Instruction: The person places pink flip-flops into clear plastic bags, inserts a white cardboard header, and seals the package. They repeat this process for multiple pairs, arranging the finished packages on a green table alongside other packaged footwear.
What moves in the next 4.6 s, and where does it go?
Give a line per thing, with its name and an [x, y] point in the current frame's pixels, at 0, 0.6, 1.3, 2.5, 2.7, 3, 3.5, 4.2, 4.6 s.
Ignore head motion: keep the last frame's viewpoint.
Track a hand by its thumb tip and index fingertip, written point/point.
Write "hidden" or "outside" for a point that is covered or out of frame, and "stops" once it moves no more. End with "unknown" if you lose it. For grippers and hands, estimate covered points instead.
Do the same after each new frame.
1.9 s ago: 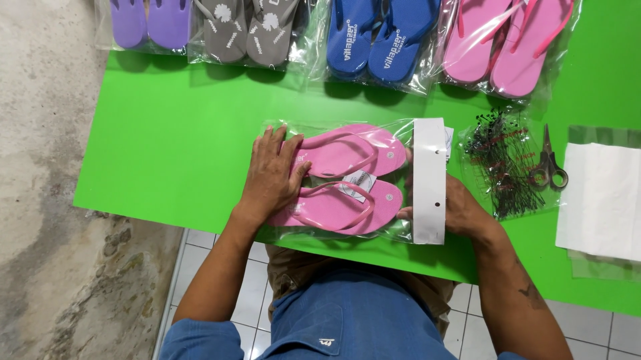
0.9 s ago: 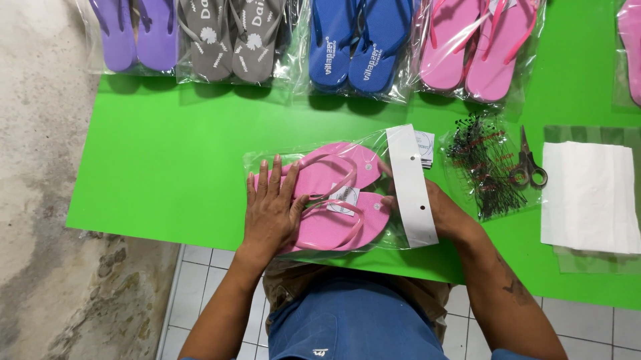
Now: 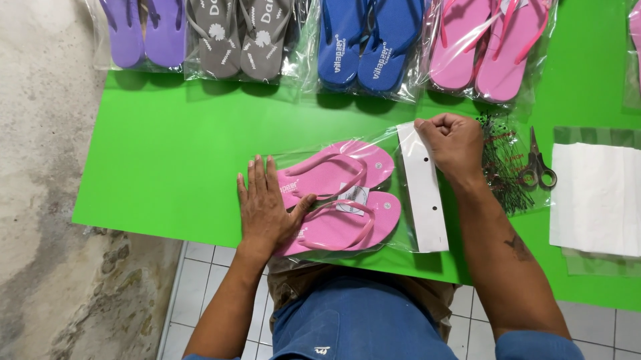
bagged pink flip-flops with pale pink straps: [343, 198] [337, 198] [339, 194] [352, 188] [350, 189] [354, 192] [369, 164] [378, 168] [365, 163]
left hand: [317, 202]/[270, 161] [299, 191]/[282, 161] [298, 184]/[277, 158] [351, 130]/[337, 110] [397, 113]/[384, 113] [391, 118]/[385, 119] [316, 99]/[317, 105] [328, 102]/[334, 114] [308, 100]/[315, 111]
right hand: [420, 122]/[422, 128] [423, 220]/[427, 215] [426, 238]/[435, 216] [445, 213]/[443, 218] [442, 216]/[442, 220] [447, 206]/[447, 209] [439, 102]/[432, 111] [450, 102]/[443, 116] [432, 103]/[425, 110]

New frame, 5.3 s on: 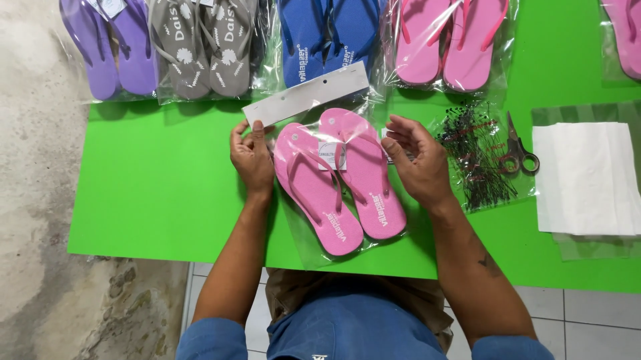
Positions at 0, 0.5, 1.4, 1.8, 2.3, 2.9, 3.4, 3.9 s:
bagged pink flip-flops with pale pink straps: [333, 167] [335, 168] [338, 174] [336, 177] [350, 172] [365, 158] [363, 165] [354, 175]
left hand: [260, 123]/[255, 122] [346, 74]/[332, 63] [376, 75]/[359, 80] [358, 74]/[340, 58] [271, 117]/[260, 112] [290, 102]/[289, 115] [292, 101]/[290, 115] [289, 131]/[290, 135]
right hand: [384, 141]/[393, 119] [426, 218]/[425, 225] [414, 242]/[412, 248] [415, 242]/[414, 250] [416, 260]/[419, 283] [331, 246]/[323, 253] [323, 270]/[314, 275] [420, 198]/[432, 179]

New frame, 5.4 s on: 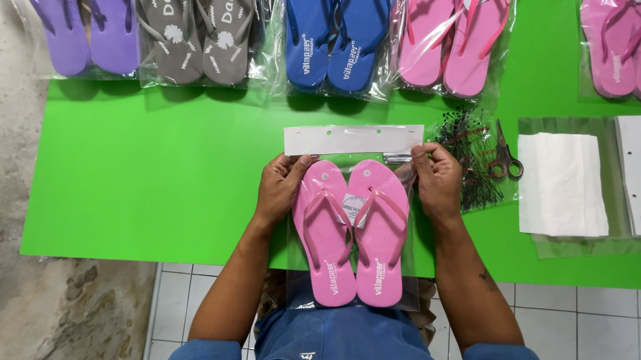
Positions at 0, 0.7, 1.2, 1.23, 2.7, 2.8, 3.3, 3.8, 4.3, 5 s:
bagged pink flip-flops with pale pink straps: [353, 218] [352, 216] [350, 216] [351, 216] [342, 206] [341, 203] [348, 192] [380, 168] outside outside
left hand: [306, 154]/[313, 157] [303, 142]/[309, 163] [294, 139]/[308, 158] [293, 139]/[308, 158] [274, 125]/[294, 137] [271, 123]/[291, 137] [287, 160]/[311, 158] [346, 235]/[321, 184] [425, 99]/[390, 47] [377, 146]/[364, 115]
right hand: [412, 145]/[409, 153] [402, 150]/[399, 161] [416, 144]/[396, 159] [416, 144]/[396, 159] [394, 200]/[385, 184] [386, 233]/[388, 199] [384, 240]/[386, 207] [412, 224]/[419, 189] [519, 70]/[524, 44] [496, 31]/[521, 22]

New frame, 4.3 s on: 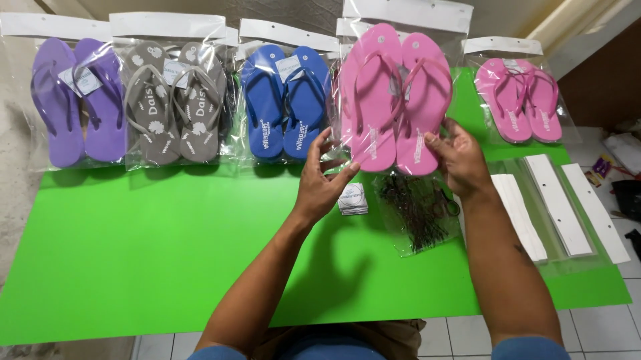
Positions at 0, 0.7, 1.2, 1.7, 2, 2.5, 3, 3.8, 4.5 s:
bagged pink flip-flops with pale pink straps: [396, 90] [384, 80] [377, 80] stops
clear bag of black tag fasteners: [416, 210] [416, 210] [416, 210] [416, 210] [416, 210] [395, 199] [394, 191] stops
dark-handled scissors: [444, 199] [444, 199] [444, 199] [444, 199] [444, 199] [426, 194] [419, 189] stops
stack of white paper sheets: [517, 215] [517, 215] [517, 215] [517, 215] [517, 215] [517, 215] [492, 207] [464, 205] [470, 196]
stack of clear bags with white headers: [533, 212] [533, 212] [533, 212] [533, 212] [533, 212] [533, 212] [533, 212] [496, 199] [491, 206]
single clear bag with white header: [585, 214] [585, 214] [585, 214] [585, 214] [585, 214] [585, 214] [585, 214] [585, 214] [582, 190]
left hand: [359, 165]/[328, 129] [334, 206]/[319, 181] [332, 203]/[324, 182] [354, 207]/[344, 165] [353, 202]/[346, 164] [358, 215]/[340, 167] [352, 204]/[340, 164] [356, 201]/[340, 160] [353, 199]/[342, 169]
right hand: [433, 136]/[434, 117] [416, 108]/[434, 100] [422, 173]/[430, 167] [378, 234]/[383, 227] [376, 232]/[380, 227] [409, 197]/[440, 182] [453, 187]/[474, 178] [480, 183]/[508, 180] [516, 184]/[559, 163]

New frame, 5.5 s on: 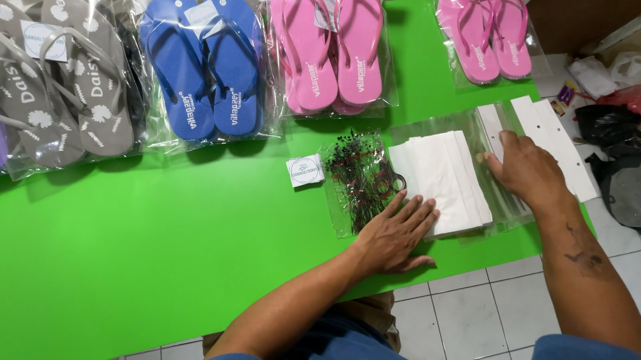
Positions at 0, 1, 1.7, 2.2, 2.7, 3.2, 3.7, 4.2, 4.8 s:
stack of white paper sheets: [441, 183] [441, 183] [441, 183] [441, 183] [441, 183] [439, 183] [435, 178] [444, 176] [451, 176]
stack of clear bags with white headers: [466, 171] [480, 169] [482, 174] [479, 172] [486, 174] stops
left hand: [436, 265]/[440, 211] [434, 263]/[443, 209] [436, 244]/[438, 195] [435, 244]/[439, 196] [437, 244]/[439, 197] [436, 241]/[425, 192] [436, 238]/[422, 196] [438, 243]/[422, 194] [437, 244]/[426, 190]
right hand: [486, 157]/[505, 144] [527, 146]/[556, 144] [551, 146]/[580, 139] [518, 159]/[550, 150] [532, 156]/[555, 139] [464, 153]/[482, 169] [440, 184]/[469, 165] [456, 170]/[479, 164] [510, 137]/[534, 141]

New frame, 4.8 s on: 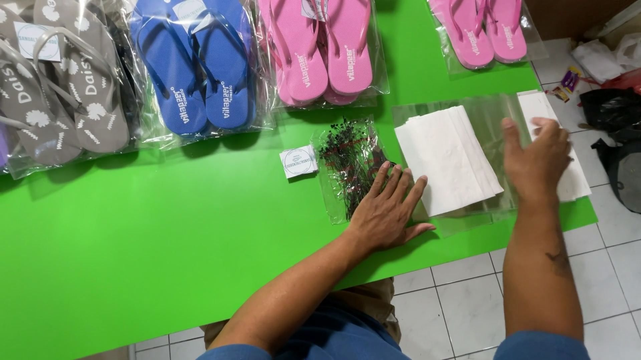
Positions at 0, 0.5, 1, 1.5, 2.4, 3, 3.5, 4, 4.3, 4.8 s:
bagged small pink flip-flops with magenta straps: [478, 19] [478, 19] [478, 19] [478, 19] [478, 19] outside outside [492, 5] [531, 34] [387, 162]
left hand: [435, 230]/[423, 177] [459, 201]/[447, 147] [454, 167]/[427, 120] [434, 200]/[422, 148] [395, 193]/[389, 173] [398, 194]/[391, 175] [401, 199]/[394, 179] [402, 198]/[394, 176] [409, 209]/[404, 188] [322, 218]/[326, 201]
right hand: [508, 121]/[534, 124] [517, 133]/[550, 124] [514, 140]/[547, 131] [524, 127]/[546, 130] [540, 52]/[547, 51] [541, 45]/[539, 49] [499, 38]/[519, 34] [507, 64]/[511, 52] [538, 105]/[546, 82] [390, 254]/[401, 224]

